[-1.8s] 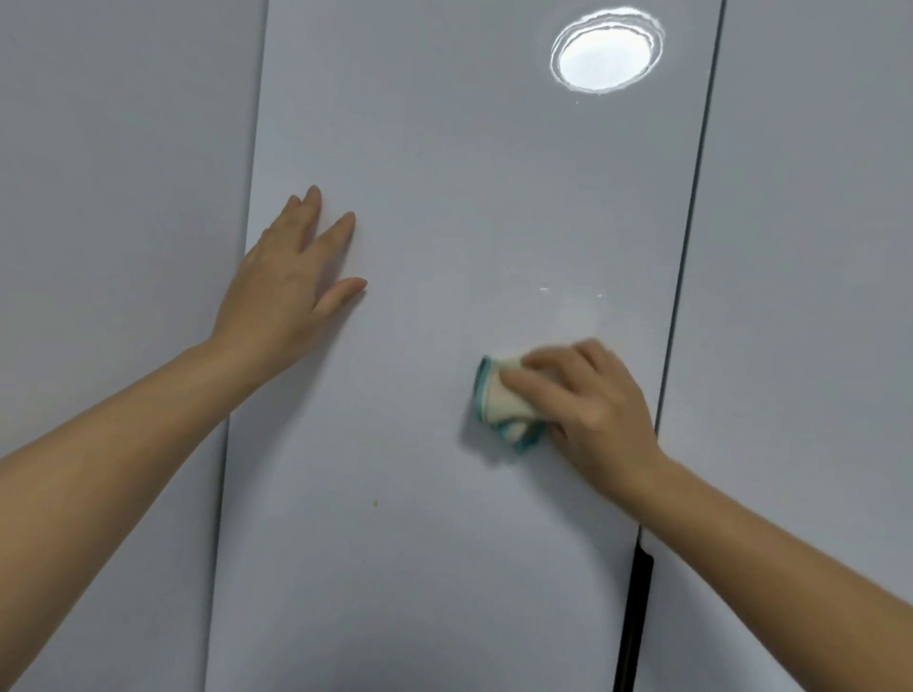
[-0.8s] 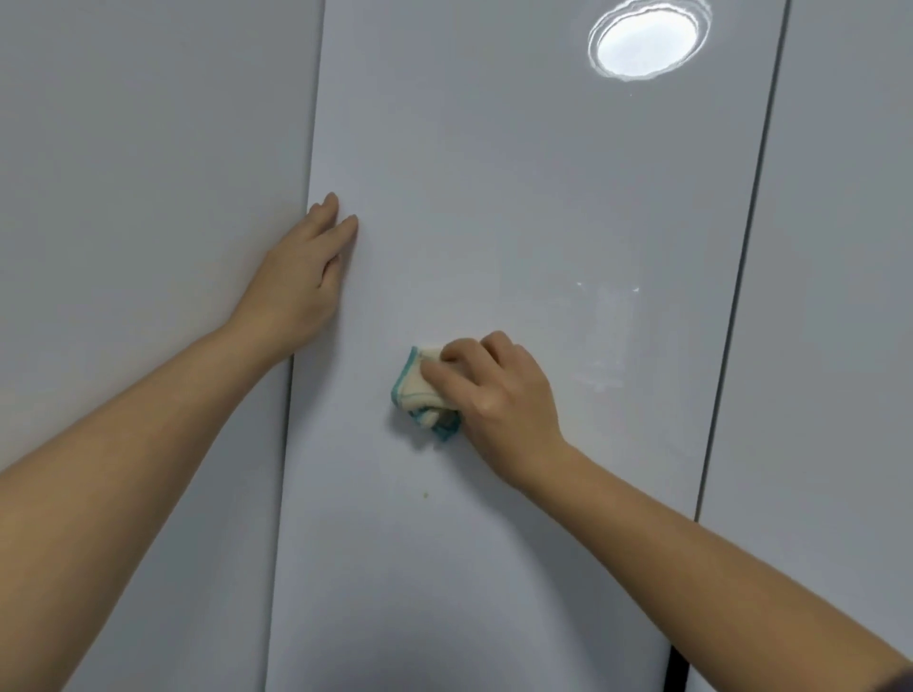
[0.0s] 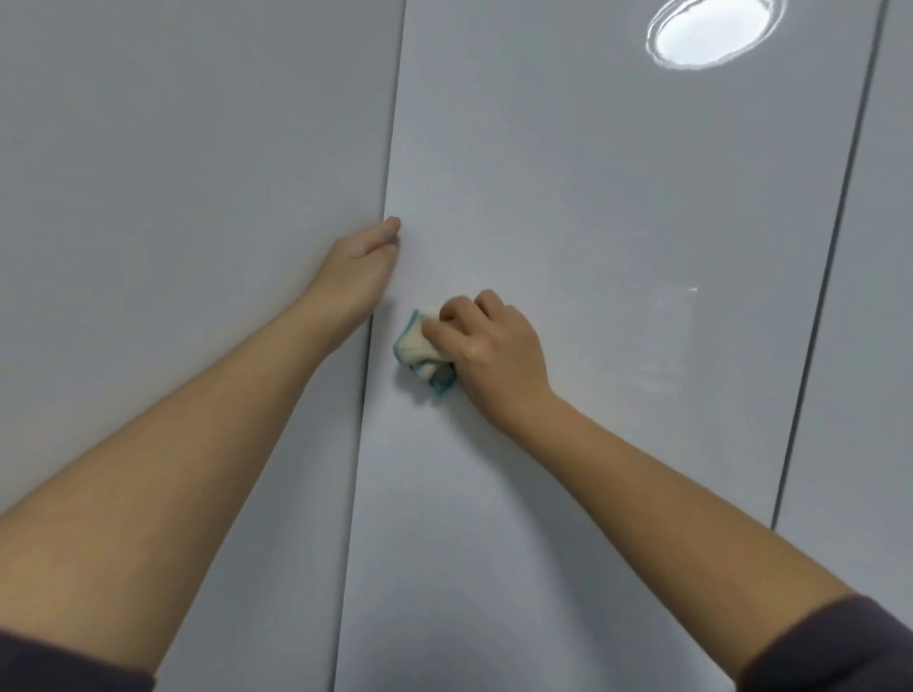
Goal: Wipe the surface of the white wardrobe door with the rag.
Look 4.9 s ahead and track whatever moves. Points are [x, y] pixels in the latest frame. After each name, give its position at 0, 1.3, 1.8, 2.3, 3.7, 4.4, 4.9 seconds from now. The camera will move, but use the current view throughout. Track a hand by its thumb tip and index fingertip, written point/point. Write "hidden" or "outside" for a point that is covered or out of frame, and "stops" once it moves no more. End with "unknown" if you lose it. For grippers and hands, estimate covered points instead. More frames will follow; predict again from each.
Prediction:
cream rag with teal trim: [424, 351] [395, 539] [445, 563] [529, 450] [624, 602] [461, 577] [365, 631]
left hand: [390, 254]/[392, 223] [388, 318]/[384, 290] [393, 413]/[386, 365] [411, 443]/[400, 390] [422, 502]/[436, 435] [348, 492]/[358, 466] [318, 496]/[341, 469]
right hand: [462, 328]/[449, 334] [415, 510]/[409, 514] [465, 538]/[455, 544] [568, 425]/[538, 420] [648, 582]/[625, 566] [481, 547]/[474, 549] [392, 616]/[377, 594]

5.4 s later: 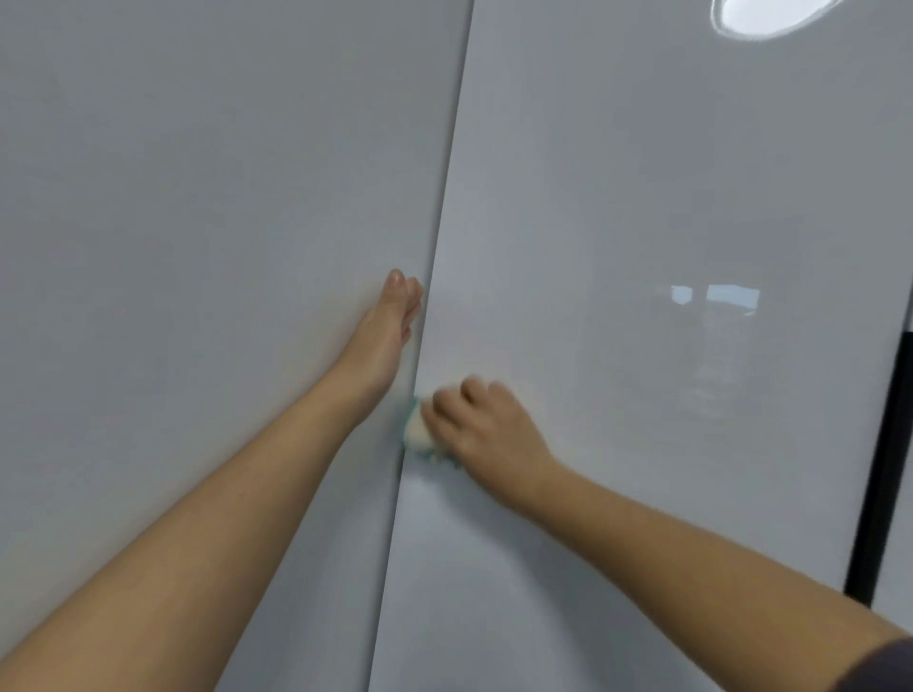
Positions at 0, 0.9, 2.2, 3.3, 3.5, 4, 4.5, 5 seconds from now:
cream rag with teal trim: [425, 429] [489, 404] [597, 622] [693, 665] [712, 492] [546, 669] [463, 437] [397, 527]
left hand: [395, 276]/[415, 281] [422, 394]/[442, 345] [449, 471]/[475, 424] [423, 468]/[456, 418] [418, 466]/[455, 419] [414, 464]/[445, 416] [396, 404]/[415, 389] [394, 404]/[430, 395]
right hand: [452, 418]/[445, 410] [520, 394]/[500, 385] [635, 608]/[599, 588] [732, 667]/[693, 639] [760, 503]/[716, 464] [572, 654]/[551, 633] [501, 445]/[489, 447] [417, 511]/[416, 519]

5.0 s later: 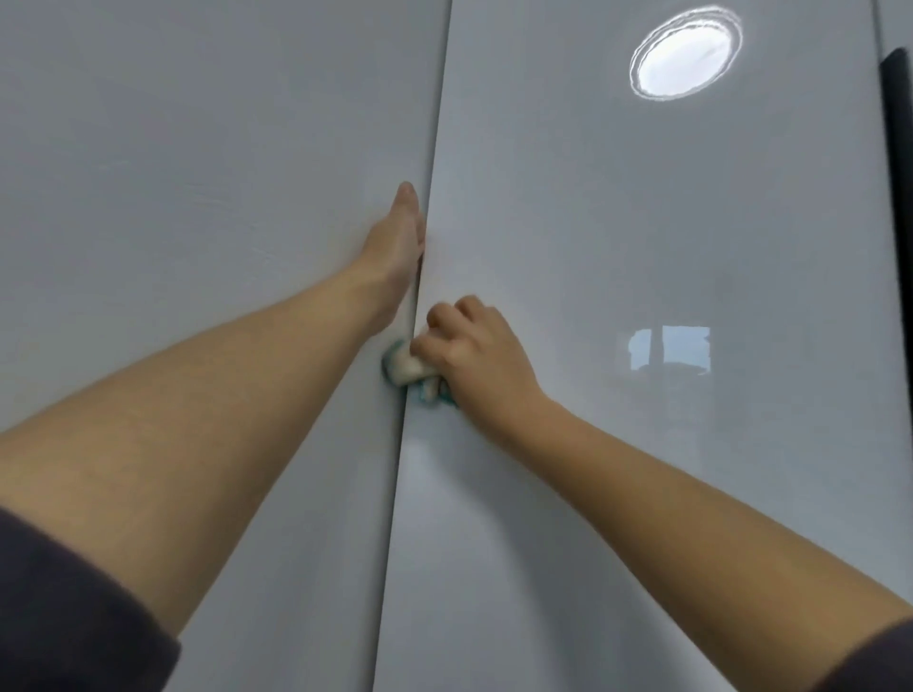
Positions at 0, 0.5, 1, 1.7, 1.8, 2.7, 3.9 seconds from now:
cream rag with teal trim: [415, 370] [465, 479] [542, 519] [675, 351] [683, 420] [789, 389] [548, 670]
left hand: [414, 195]/[445, 222] [428, 304]/[450, 281] [434, 315]/[484, 267] [447, 331]/[498, 281] [456, 334]/[501, 283] [509, 385]/[526, 312] [449, 383]/[472, 331]
right hand: [436, 352]/[436, 357] [474, 451]/[472, 459] [563, 479]/[544, 488] [714, 342]/[674, 324] [721, 418]/[681, 389] [842, 396]/[796, 353] [555, 623]/[548, 635]

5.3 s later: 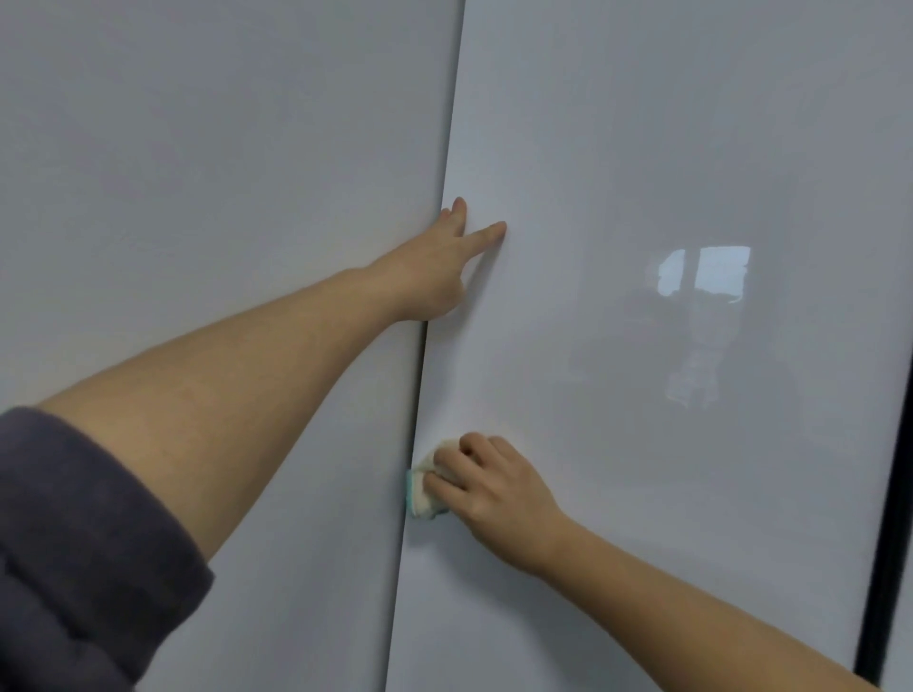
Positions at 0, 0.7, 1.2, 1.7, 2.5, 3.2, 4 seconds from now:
cream rag with teal trim: [429, 488] [415, 544] [430, 537] [481, 432] [526, 459] [593, 487] [675, 522]
left hand: [437, 263]/[497, 209] [433, 272]/[496, 215] [430, 384]/[460, 319] [413, 446]/[435, 382] [451, 437]/[472, 368] [493, 444]/[524, 368] [541, 450]/[577, 374]
right hand: [454, 471]/[450, 482] [431, 530]/[433, 544] [452, 519]/[444, 532] [512, 424]/[492, 425] [553, 443]/[537, 447] [621, 478]/[601, 475] [714, 513]/[686, 509]

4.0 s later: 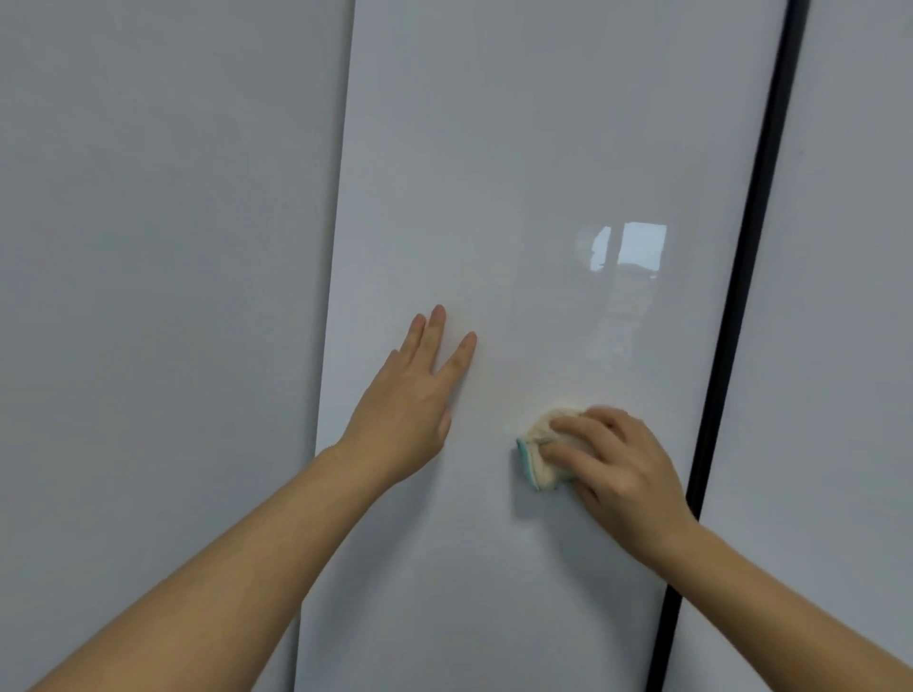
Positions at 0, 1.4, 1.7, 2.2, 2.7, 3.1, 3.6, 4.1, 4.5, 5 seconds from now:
cream rag with teal trim: [546, 451] [615, 419] [605, 462] [589, 559] [561, 553] [510, 448] [401, 462] [323, 563] [318, 551] [318, 549]
left hand: [435, 395]/[467, 324] [461, 405]/[475, 326] [459, 406]/[475, 327] [371, 422]/[381, 343] [329, 458]/[343, 388] [316, 467]/[348, 405] [324, 449]/[331, 408] [302, 418]/[331, 413] stops
right hand: [577, 441]/[556, 440] [648, 423]/[621, 412] [644, 458]/[615, 450] [612, 553]/[598, 555] [585, 545]/[567, 545] [536, 454]/[515, 440] [423, 454]/[412, 456] [341, 542]/[340, 557] [341, 526]/[335, 542] [346, 524]/[342, 541]

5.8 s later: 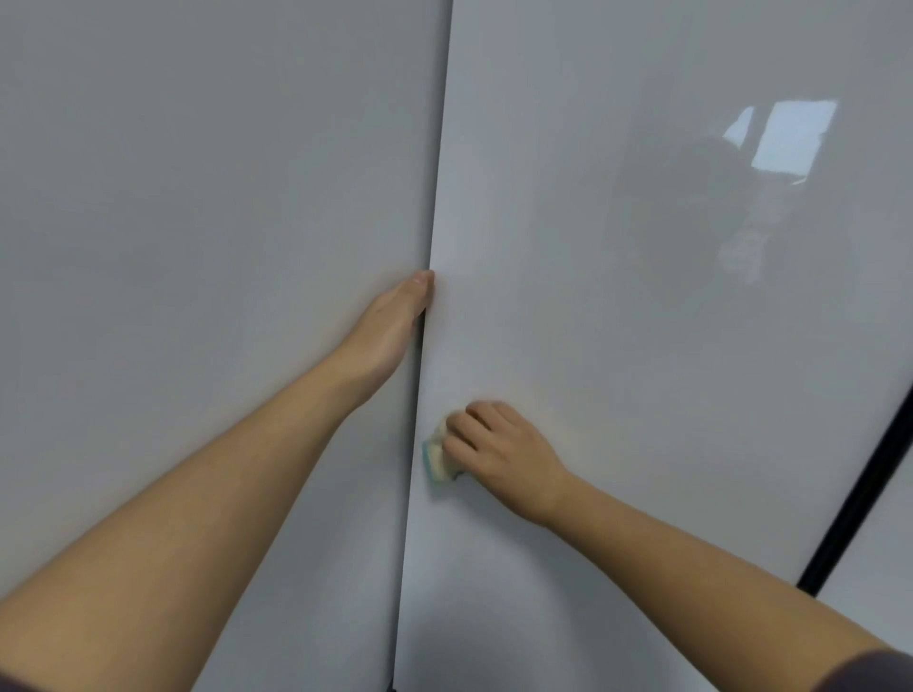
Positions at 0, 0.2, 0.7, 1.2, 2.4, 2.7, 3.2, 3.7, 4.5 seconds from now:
cream rag with teal trim: [442, 452] [425, 438] [436, 439] [491, 458] [621, 491] [642, 507] [678, 545] [711, 553] [723, 498]
left hand: [422, 279]/[434, 274] [423, 277]/[436, 270] [431, 286]/[442, 273] [472, 372]/[458, 312] [472, 396]/[462, 329] [479, 408]/[463, 332] [479, 415]/[461, 333] stops
right hand: [475, 431]/[462, 442] [452, 421]/[440, 431] [462, 422]/[460, 436] [516, 442]/[512, 456] [649, 491]/[645, 484] [678, 515]/[666, 501] [706, 551]/[704, 542] [739, 558]/[738, 554] [750, 507]/[757, 495]

